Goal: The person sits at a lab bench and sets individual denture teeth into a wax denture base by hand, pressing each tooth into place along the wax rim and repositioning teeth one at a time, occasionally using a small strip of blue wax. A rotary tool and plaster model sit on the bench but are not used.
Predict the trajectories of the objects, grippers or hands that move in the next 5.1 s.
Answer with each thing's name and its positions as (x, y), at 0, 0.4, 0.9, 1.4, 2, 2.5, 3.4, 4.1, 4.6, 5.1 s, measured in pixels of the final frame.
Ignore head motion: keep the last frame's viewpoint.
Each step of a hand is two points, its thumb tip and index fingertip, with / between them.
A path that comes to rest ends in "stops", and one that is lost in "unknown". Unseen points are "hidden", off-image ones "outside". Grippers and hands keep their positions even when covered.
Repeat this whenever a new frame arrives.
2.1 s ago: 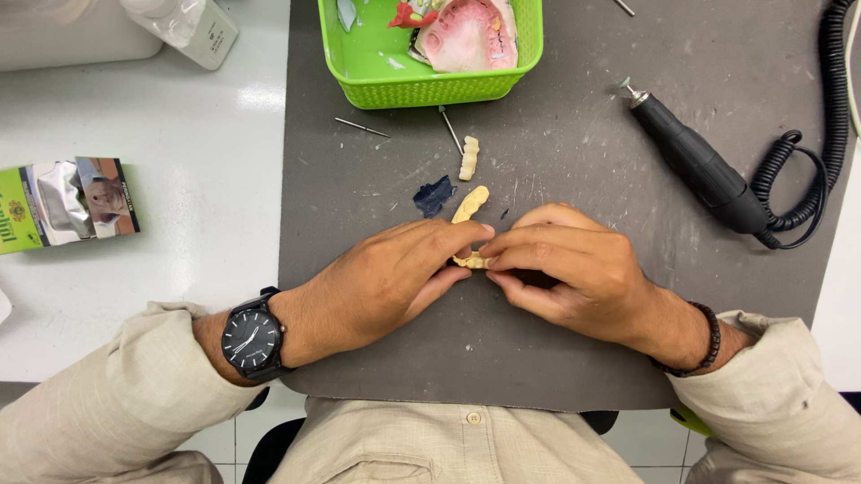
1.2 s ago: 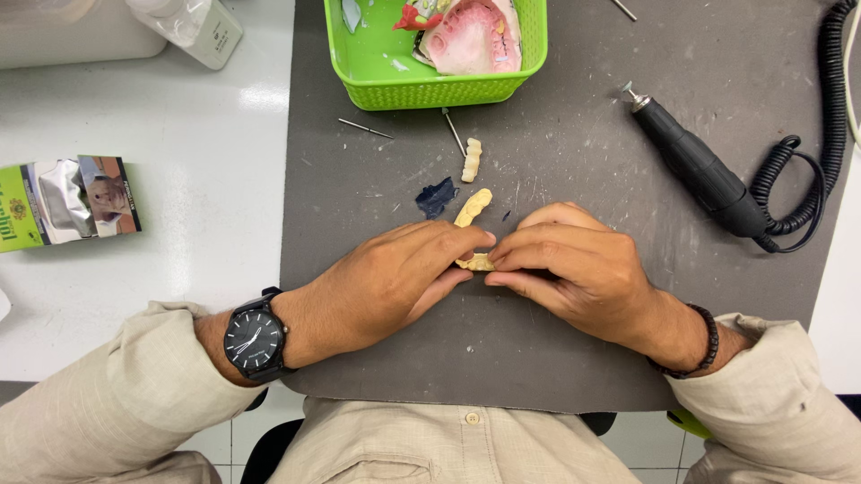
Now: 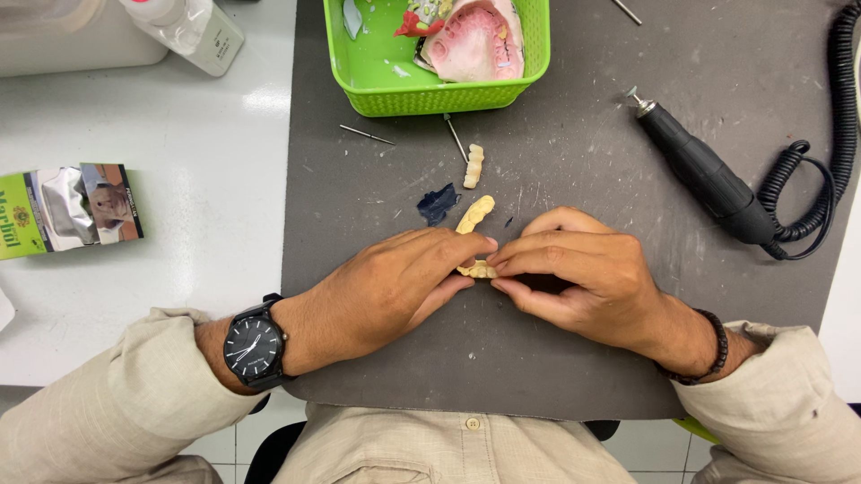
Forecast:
ivory molar tooth crown: (488, 270) (489, 269) hidden hidden hidden hidden (503, 283) (519, 254) (530, 235) (544, 214)
left hand: (467, 292)/(489, 242) (467, 292)/(488, 249) (465, 294)/(488, 258) (464, 294)/(489, 254) (467, 298)/(486, 259) (466, 295)/(490, 261) (476, 305)/(486, 285) (468, 288)/(492, 254) (461, 293)/(487, 260) (465, 298)/(477, 274)
right hand: (498, 282)/(501, 264) (499, 285)/(500, 265) (500, 288)/(499, 255) (498, 287)/(500, 255) (498, 285)/(499, 260) (498, 287)/(500, 256) (505, 302)/(520, 272) (493, 279)/(505, 259) (532, 242)/(540, 226) (497, 304)/(497, 269)

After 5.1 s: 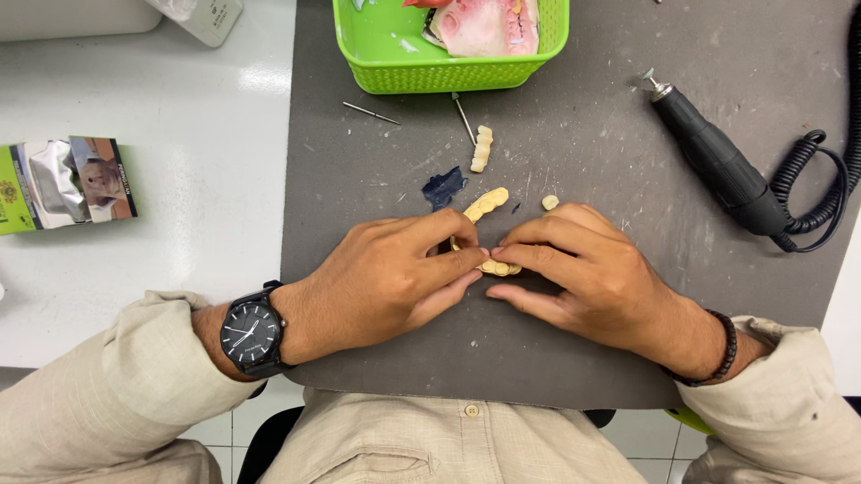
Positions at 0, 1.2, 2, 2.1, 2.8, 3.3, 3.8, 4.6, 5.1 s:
yellow horseshoe-shaped dental arch: (472, 216) (465, 241) (478, 209) (481, 204) (466, 235) (466, 235) (467, 236) (465, 213) (466, 214)
ivory molar tooth crown: (550, 202) (548, 201) (514, 255) (518, 251) (535, 228) (545, 218) (537, 216) stops
left hand: (468, 286)/(480, 261) (418, 214)/(426, 181) (471, 283)/(479, 258) (472, 279)/(483, 252) (407, 206)/(418, 182) (405, 219)/(403, 199) (453, 286)/(459, 271) (466, 282)/(467, 269) (457, 292)/(481, 259)
right hand: (499, 293)/(501, 257) (556, 223)/(549, 190) (511, 261)/(511, 244) (515, 252)/(516, 237) (535, 231)/(538, 216) (542, 223)/(546, 206) (532, 245)/(534, 222) (490, 285)/(491, 261) (508, 285)/(517, 253)

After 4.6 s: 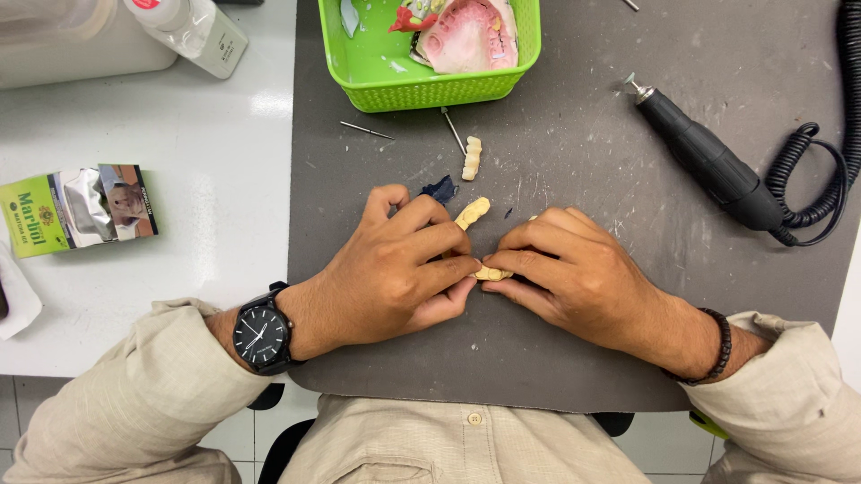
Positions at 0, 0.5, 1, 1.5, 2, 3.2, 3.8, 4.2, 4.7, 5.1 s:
ivory molar tooth crown: (533, 218) (533, 218) (533, 218) (533, 218) (524, 241) (490, 268) stops
left hand: (467, 288)/(467, 274) (459, 297)/(480, 264) (451, 296)/(464, 286) (456, 290)/(466, 274) stops
right hand: (492, 290)/(491, 266) (509, 289)/(516, 257) (518, 286)/(513, 257) (546, 245)/(546, 206) (529, 252)/(533, 232) (494, 289)/(492, 266) (496, 287)/(497, 267) stops

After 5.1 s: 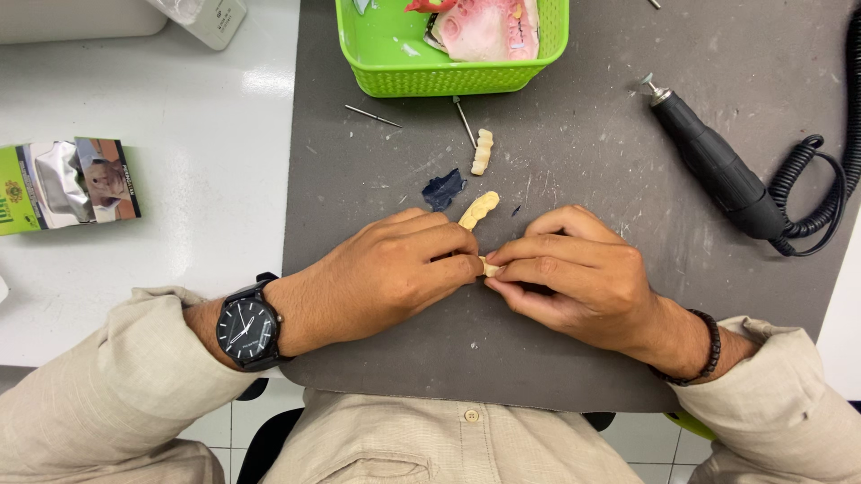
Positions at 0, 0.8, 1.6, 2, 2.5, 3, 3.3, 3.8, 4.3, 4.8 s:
yellow horseshoe-shaped dental arch: (468, 221) (467, 222) (468, 214) (461, 238) (461, 238) (461, 238) (461, 238) (461, 238) (462, 240) (461, 223)
ivory molar tooth crown: (490, 268) (487, 265) (514, 246) (535, 206) stops
dark blue strip: (443, 190) (443, 190) (443, 190) (447, 185) (450, 197) (495, 248) (495, 248) (436, 194) (457, 186) (484, 243)
left hand: (460, 285)/(473, 273) (459, 287)/(472, 274) (469, 294)/(471, 271) (435, 207)/(442, 178) (434, 199)/(433, 191) (474, 256)/(476, 241) (474, 259)/(477, 233) (421, 211)/(443, 166) (436, 205)/(438, 165) (461, 265)/(465, 230)
right hand: (490, 279)/(498, 265) (490, 279)/(498, 265) (517, 253)/(526, 241) (533, 222)/(540, 210) (521, 247)/(524, 236) (500, 288)/(503, 256) (518, 291)/(517, 246) (540, 222)/(545, 198) (502, 279)/(508, 256) (504, 268)/(523, 242)

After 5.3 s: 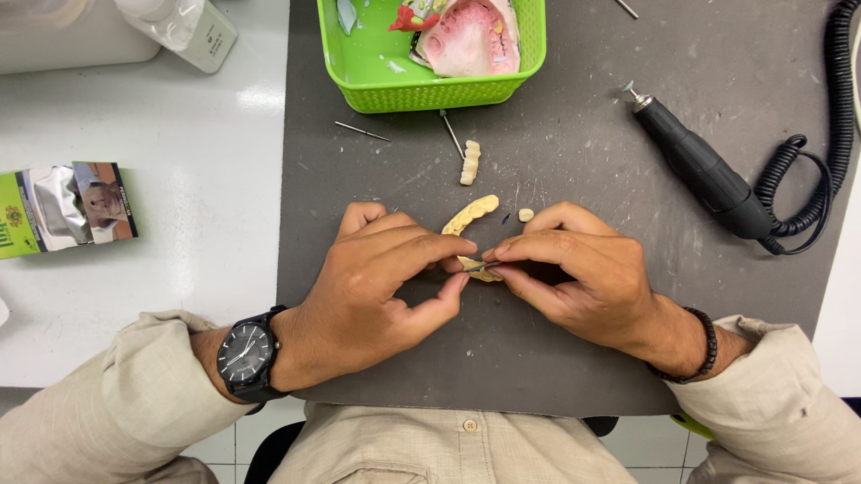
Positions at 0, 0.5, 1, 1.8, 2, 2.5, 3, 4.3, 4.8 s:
ivory molar tooth crown: (526, 214) (526, 214) (526, 214) (529, 225) (520, 247) (514, 248) (509, 249) (502, 302) (500, 309)
dark blue strip: (480, 268) (482, 253) (439, 188) (446, 191) (449, 189) (491, 266) (487, 256) (441, 204) (441, 204)
left hand: (458, 284)/(468, 252) (458, 273)/(463, 245) (419, 206)/(432, 175) (439, 206)/(438, 183) (441, 189)/(439, 181) (474, 272)/(486, 218) (463, 267)/(474, 219) (484, 315)/(497, 297) (483, 330)/(482, 309)
right hand: (494, 271)/(502, 248) (510, 249)/(520, 230) (528, 231)/(529, 200) (530, 230)/(537, 211) (528, 248)/(528, 232) (512, 283)/(522, 232) (526, 249)/(531, 224) (515, 307)/(523, 285) (516, 311)/(512, 298)

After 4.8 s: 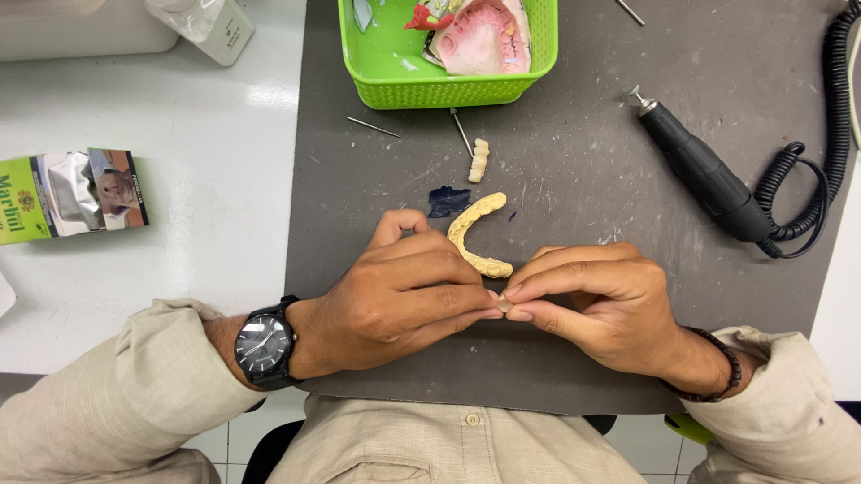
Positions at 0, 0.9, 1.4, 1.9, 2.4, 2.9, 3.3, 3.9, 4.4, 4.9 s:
ivory molar tooth crown: (504, 305) (505, 306) (504, 307) (504, 306) (502, 307) (505, 290) (510, 312) (507, 308) (502, 310) (479, 288)
left hand: (486, 327)/(486, 306) (485, 324)/(487, 309) (480, 325)/(487, 306) (484, 323)/(490, 309) (481, 324)/(487, 309) (490, 312)/(501, 275) (494, 319)/(506, 302) (490, 328)/(500, 307) (489, 327)/(495, 303) (475, 301)/(472, 278)
right hand: (518, 309)/(515, 296) (523, 308)/(515, 296) (521, 305)/(515, 296) (521, 306)/(513, 297) (520, 305)/(513, 298) (522, 295)/(520, 287) (512, 325)/(523, 302) (528, 319)/(520, 303) (504, 308)/(517, 298) (507, 279)/(522, 264)

